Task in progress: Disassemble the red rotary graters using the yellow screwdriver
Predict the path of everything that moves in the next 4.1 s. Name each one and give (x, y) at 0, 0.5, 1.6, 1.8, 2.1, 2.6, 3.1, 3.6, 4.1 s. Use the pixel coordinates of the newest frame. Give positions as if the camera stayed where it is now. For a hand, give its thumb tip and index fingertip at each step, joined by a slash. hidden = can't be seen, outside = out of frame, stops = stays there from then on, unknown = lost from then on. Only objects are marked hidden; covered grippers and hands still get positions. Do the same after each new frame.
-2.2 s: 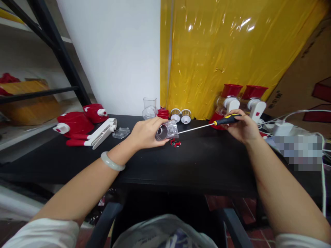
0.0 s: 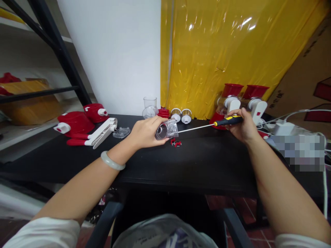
right hand: (238, 109)/(231, 116) (234, 114)/(232, 115) (245, 105)/(229, 118) (229, 114)/(230, 116) (240, 107)/(231, 117) (240, 108)/(232, 115) (237, 111)/(232, 116) (237, 109)/(231, 117) (235, 113)/(233, 116)

